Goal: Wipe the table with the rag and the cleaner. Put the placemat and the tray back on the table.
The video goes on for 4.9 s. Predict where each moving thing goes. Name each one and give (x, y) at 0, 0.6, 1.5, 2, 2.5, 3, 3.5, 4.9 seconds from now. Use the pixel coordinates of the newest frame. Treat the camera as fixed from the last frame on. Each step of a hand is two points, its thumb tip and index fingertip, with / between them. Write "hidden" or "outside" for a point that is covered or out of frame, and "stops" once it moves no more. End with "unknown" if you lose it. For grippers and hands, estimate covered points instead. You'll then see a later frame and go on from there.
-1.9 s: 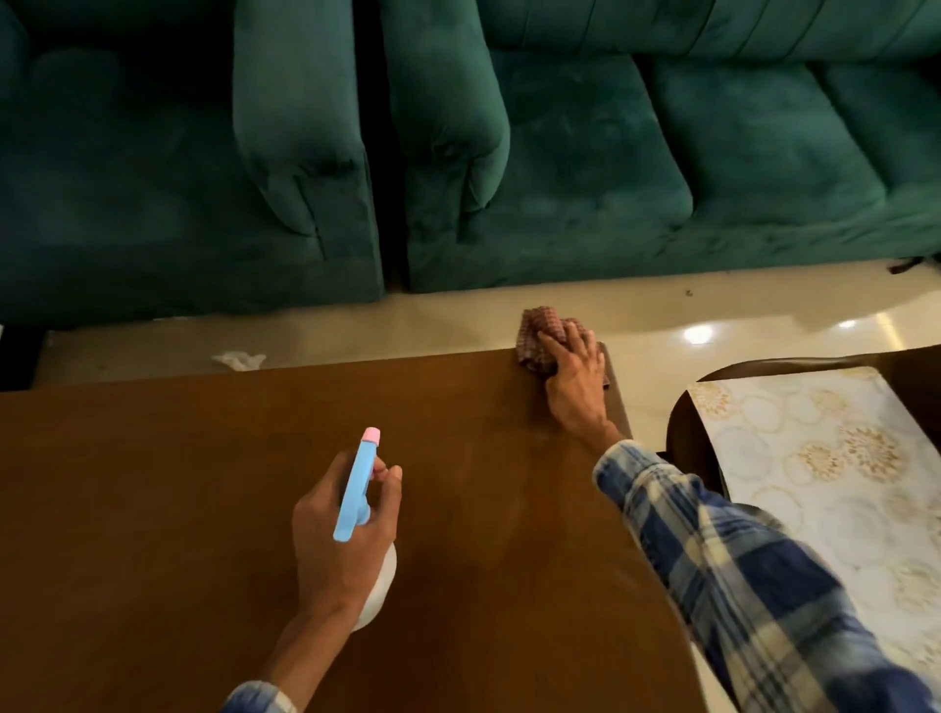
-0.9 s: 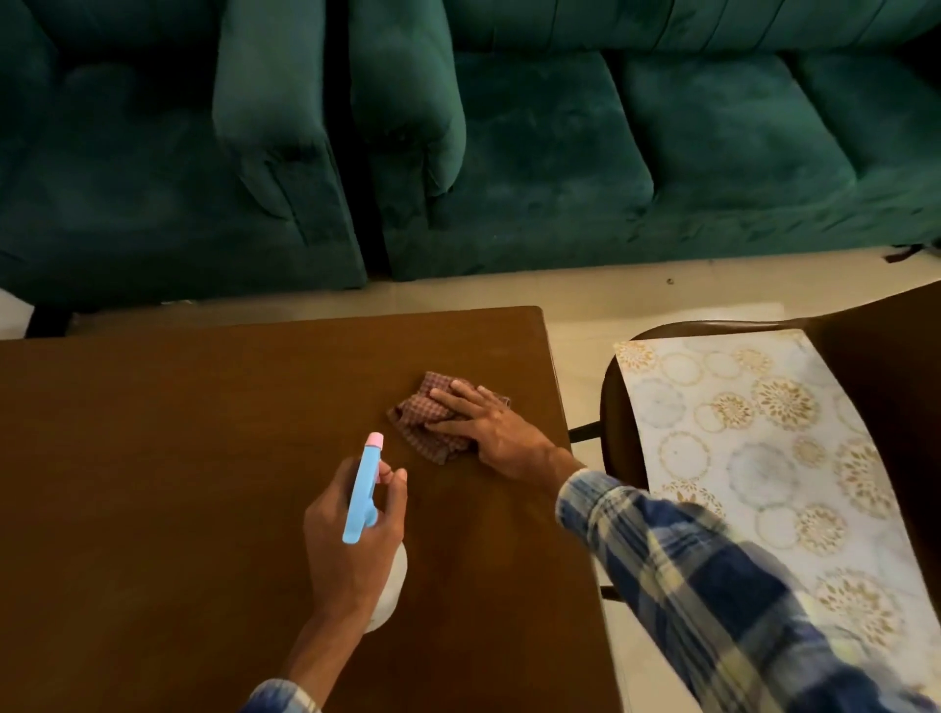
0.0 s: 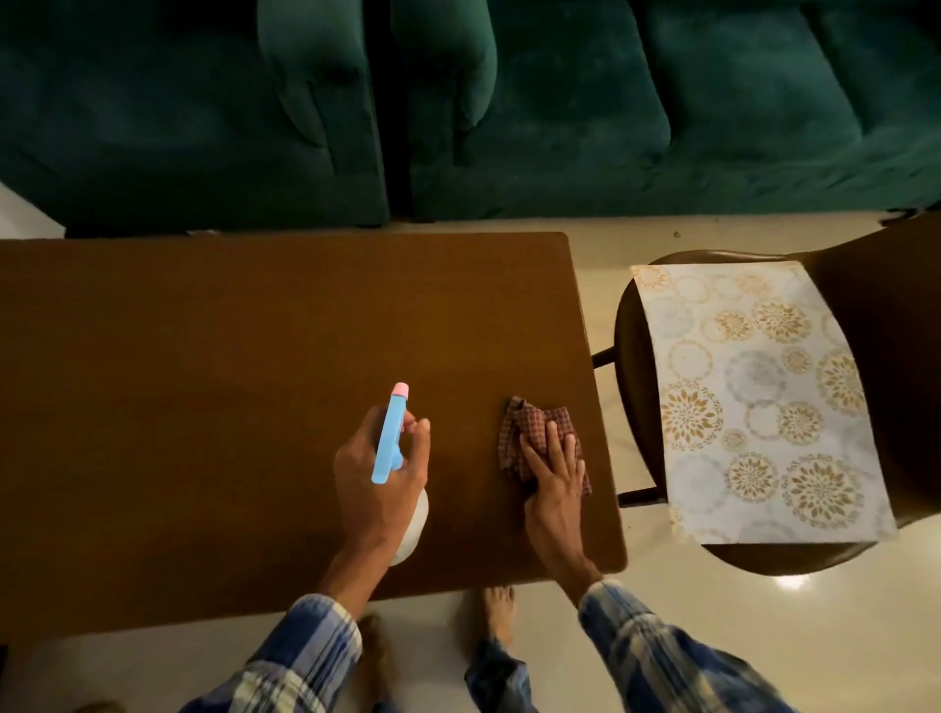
red checkered rag: (538, 441) (524, 497) (539, 491) (549, 494) stops
white spray bottle with blue and pink nozzle: (400, 482) (322, 555) (443, 513) (437, 495) stops
white and gold floral placemat: (757, 397) (757, 397) (757, 397) (757, 397) (726, 406) (658, 354) (201, 360) (234, 397)
left hand: (427, 421)/(412, 416) (326, 504)/(336, 496) (487, 525)/(419, 456) (679, 452)/(638, 389) (705, 388)/(658, 374) (613, 315)/(575, 288) (95, 450)/(49, 431) (163, 464)/(129, 393)
right hand: (539, 488)/(526, 436) (535, 548)/(516, 498) (536, 550)/(534, 498) (704, 451)/(713, 412) (800, 390)/(840, 384) (775, 275)/(793, 249) (231, 239)/(199, 198) (233, 429)/(246, 361)

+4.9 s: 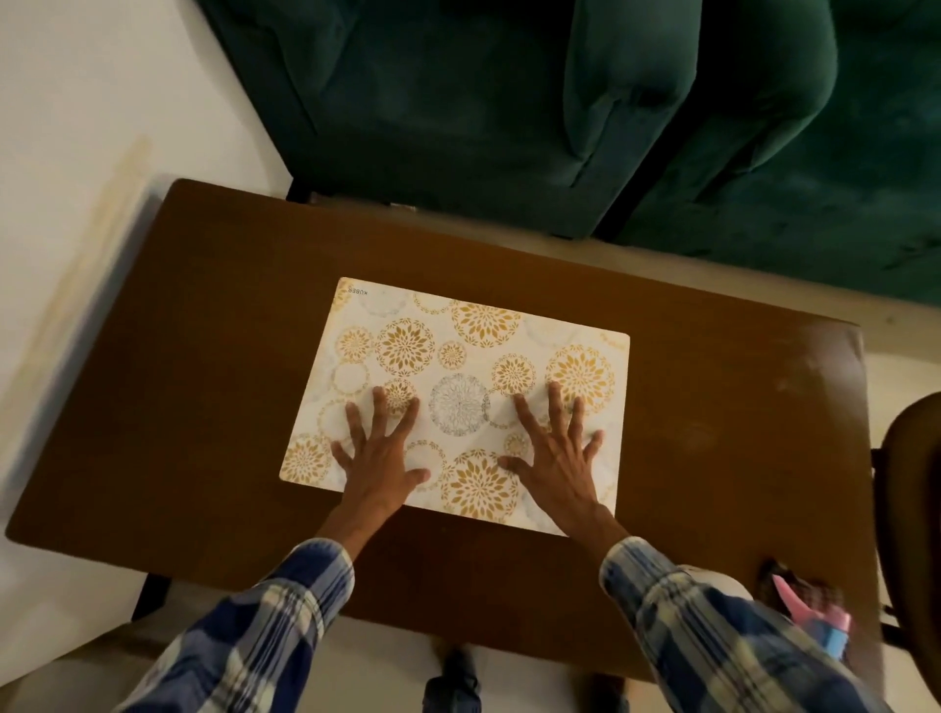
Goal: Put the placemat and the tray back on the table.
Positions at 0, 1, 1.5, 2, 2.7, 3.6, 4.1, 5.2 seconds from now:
red checkered rag: (794, 591) (794, 591) (794, 591) (794, 591) (794, 591) hidden hidden (786, 615)
white spray bottle with blue and pink nozzle: (772, 606) (772, 606) (772, 606) (772, 606) (772, 606) (772, 606) (772, 606) (756, 631)
oval tray with cups and yellow snack packets: outside outside outside outside (502, 478) (216, 376) (203, 372) (204, 373)
left hand: (428, 472)/(412, 396) outside outside/(927, 513) outside (392, 431)/(400, 397) (156, 335)/(156, 328) (131, 341)/(138, 322) (807, 705)/(783, 572)
right hand: (499, 458)/(524, 392) outside outside outside (630, 491)/(632, 465) (270, 391)/(278, 373) (264, 384)/(270, 372) (856, 669)/(872, 609)

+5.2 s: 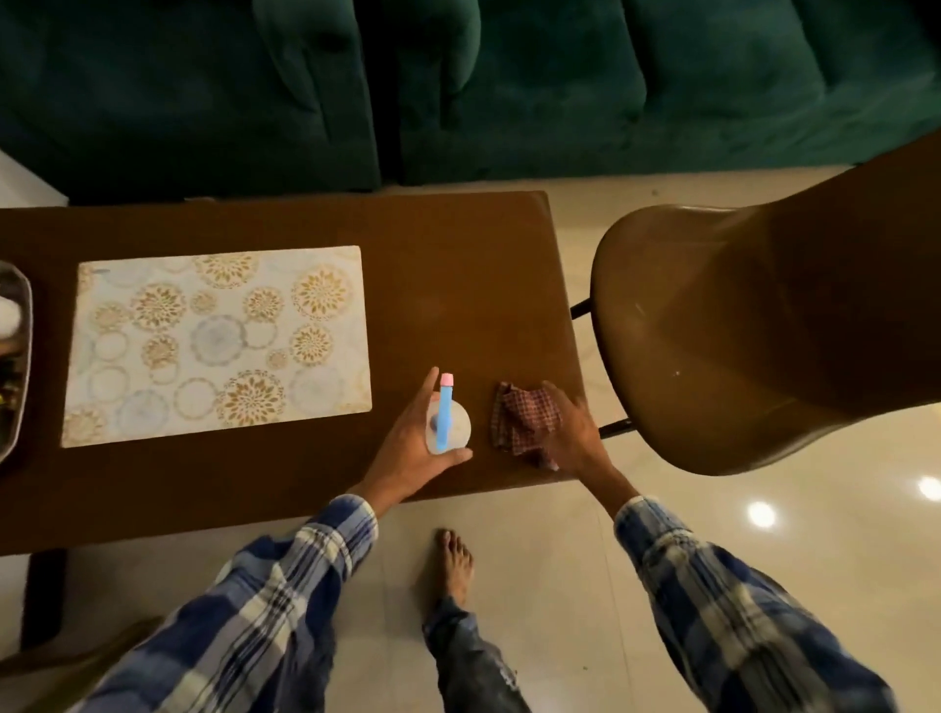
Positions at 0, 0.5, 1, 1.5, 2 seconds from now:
red checkered rag: (523, 420) (479, 405) (115, 550) outside outside
white spray bottle with blue and pink nozzle: (447, 422) (396, 431) outside outside outside
left hand: (472, 453)/(439, 370) (403, 424)/(371, 389) outside outside outside
right hand: (530, 426)/(543, 385) (493, 432)/(485, 396) (103, 609)/(65, 562) outside outside

